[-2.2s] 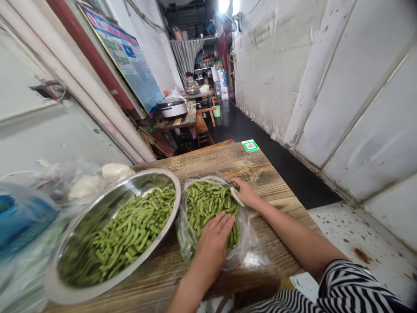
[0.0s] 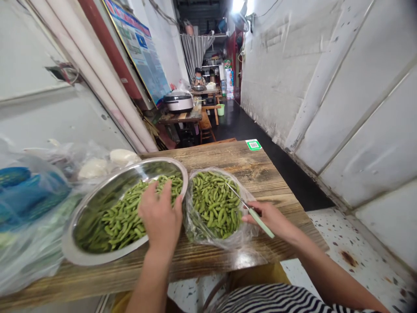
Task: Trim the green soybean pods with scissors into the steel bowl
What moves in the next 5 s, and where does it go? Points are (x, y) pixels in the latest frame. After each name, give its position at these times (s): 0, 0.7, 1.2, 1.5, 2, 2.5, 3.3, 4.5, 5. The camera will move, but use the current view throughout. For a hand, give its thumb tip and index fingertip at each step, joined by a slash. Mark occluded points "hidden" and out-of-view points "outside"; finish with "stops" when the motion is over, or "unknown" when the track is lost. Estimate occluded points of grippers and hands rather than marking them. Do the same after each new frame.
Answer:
scissors with pale green handles: (250, 210) (248, 227) (246, 228) (244, 228) (246, 228) (241, 225) (240, 228) (245, 228) (243, 231)
green soybean pod: hidden (220, 207) (209, 209) (213, 209) (211, 205) (213, 211) (209, 210) hidden hidden
left hand: (184, 196)/(176, 183) (220, 206)/(223, 208) (214, 210)/(213, 206) (213, 205)/(213, 204) (214, 208)/(213, 199) (215, 209)/(219, 214) (211, 209)/(214, 209) (212, 207)/(212, 205) (217, 211)/(218, 209)
right hand: (243, 218)/(244, 216) (240, 235)/(241, 225) unknown

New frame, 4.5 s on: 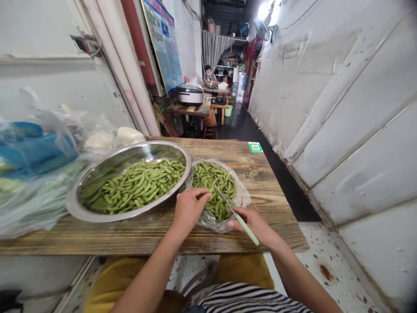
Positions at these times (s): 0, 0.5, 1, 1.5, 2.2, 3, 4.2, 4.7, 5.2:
green soybean pod: (210, 193) (212, 197) (213, 194) (213, 192) (187, 180) hidden hidden hidden hidden
green soybean pod: hidden hidden hidden hidden hidden (214, 193) (209, 188) (211, 191) (186, 180)
left hand: (210, 193)/(210, 192) (214, 197)/(215, 197) (215, 196)/(214, 195) (209, 193)/(202, 196) (187, 184)/(182, 184) (214, 195)/(215, 194) (214, 190)/(211, 187) (214, 194)/(213, 191) (187, 182)/(187, 177)
right hand: (228, 224)/(228, 217) (225, 226)/(229, 226) (227, 223)/(231, 221) (227, 221)/(226, 218) (228, 213)/(230, 215) (229, 219)/(230, 217) (224, 221)/(224, 213) stops

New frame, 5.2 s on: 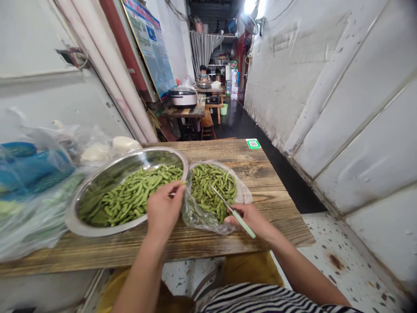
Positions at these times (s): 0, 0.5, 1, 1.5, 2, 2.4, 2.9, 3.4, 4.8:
left hand: (185, 186)/(184, 181) (207, 204)/(207, 212) (214, 196)/(215, 192) (211, 193)/(210, 191) (208, 190)/(206, 187) (214, 196)/(215, 195) (214, 190)/(211, 190) (208, 187)/(207, 189) (205, 197)/(200, 202)
right hand: (225, 221)/(229, 219) (228, 217)/(230, 213) (229, 225)/(229, 215) (229, 221)/(233, 219) (227, 220)/(226, 217) (232, 216)/(231, 212) (231, 217)/(230, 216) (227, 219)/(226, 216) (227, 213)/(230, 211)

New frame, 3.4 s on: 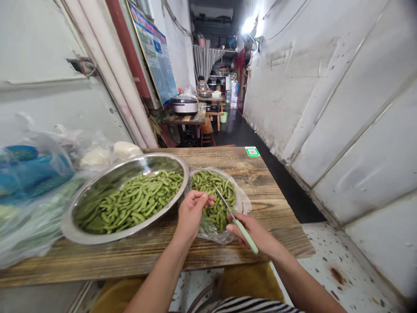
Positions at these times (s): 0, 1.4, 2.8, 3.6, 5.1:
left hand: (209, 194)/(207, 196) (205, 204)/(199, 210) (215, 203)/(214, 203) (212, 197)/(205, 202) (214, 201)/(216, 197)

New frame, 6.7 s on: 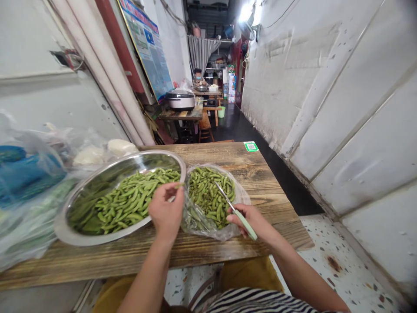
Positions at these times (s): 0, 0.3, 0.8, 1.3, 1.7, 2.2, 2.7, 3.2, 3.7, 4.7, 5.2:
green soybean pod: hidden hidden (210, 188) (212, 194) (204, 195) (210, 196) (211, 200) (168, 185) hidden hidden hidden
left hand: (185, 188)/(181, 184) (204, 188)/(204, 186) (209, 189)/(209, 187) (214, 196)/(213, 193) (209, 195)/(207, 193) (212, 197)/(211, 192) (213, 201)/(213, 201) (180, 184)/(177, 177) (222, 207)/(219, 210) (214, 202)/(213, 204) (209, 194)/(202, 199)
right hand: (226, 218)/(229, 217) (231, 212)/(230, 212) (228, 218)/(228, 218) (222, 222)/(223, 222) (224, 218)/(225, 217) (224, 225)/(224, 218) (223, 229)/(224, 220) (228, 217)/(229, 214) (233, 217)/(233, 212) (225, 223)/(228, 229) (225, 223)/(224, 225)

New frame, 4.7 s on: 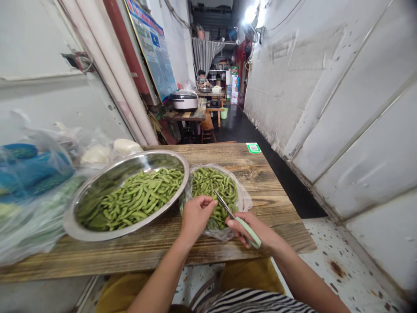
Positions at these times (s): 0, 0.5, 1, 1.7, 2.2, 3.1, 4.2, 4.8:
green soybean pod: (214, 200) (210, 197) (199, 196) hidden hidden hidden hidden hidden
left hand: (217, 202)/(215, 203) (212, 193)/(205, 198) (202, 192)/(198, 194) (217, 217)/(218, 219) (215, 199)/(215, 199) (211, 196)/(205, 199) (214, 218)/(215, 217) (216, 199)/(217, 198)
right hand: (227, 223)/(230, 229) (227, 223)/(226, 225) (226, 223)/(228, 225) (231, 219)/(232, 217) (227, 226)/(227, 221) (225, 224)/(225, 224) (232, 218)/(232, 217) (232, 225)/(232, 219)

